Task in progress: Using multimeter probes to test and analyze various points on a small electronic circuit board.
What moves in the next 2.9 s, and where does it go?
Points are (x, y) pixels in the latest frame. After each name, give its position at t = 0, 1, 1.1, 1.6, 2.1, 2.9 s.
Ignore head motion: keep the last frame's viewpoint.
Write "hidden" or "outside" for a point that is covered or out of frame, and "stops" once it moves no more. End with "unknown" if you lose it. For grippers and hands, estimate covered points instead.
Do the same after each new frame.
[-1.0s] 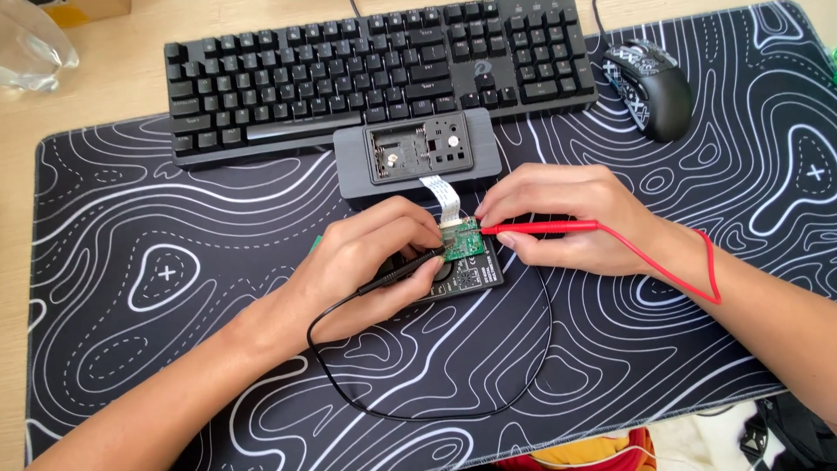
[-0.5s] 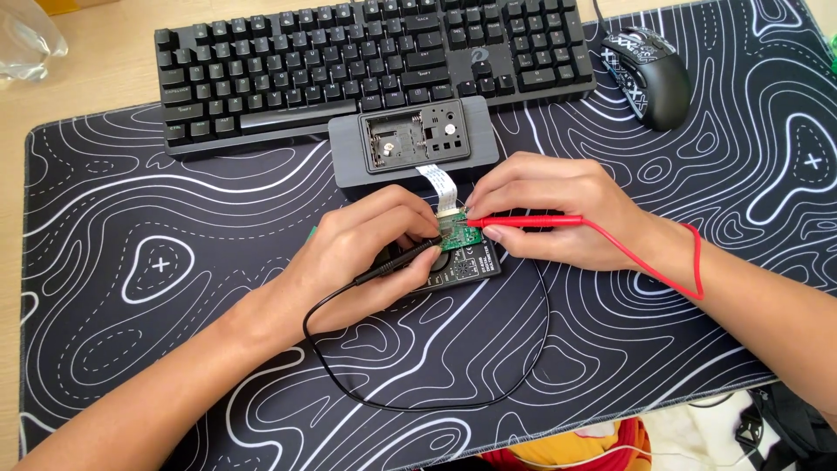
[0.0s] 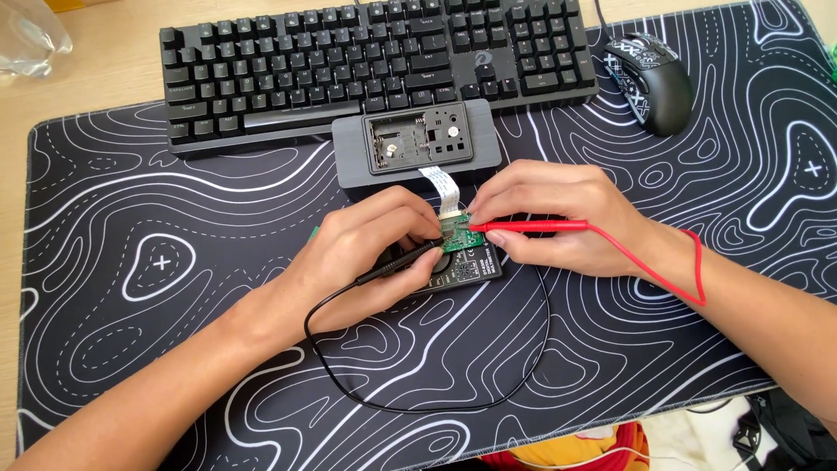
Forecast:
red multimeter probe: (530, 226) (528, 233) (532, 229) (539, 224) (543, 220) (527, 206)

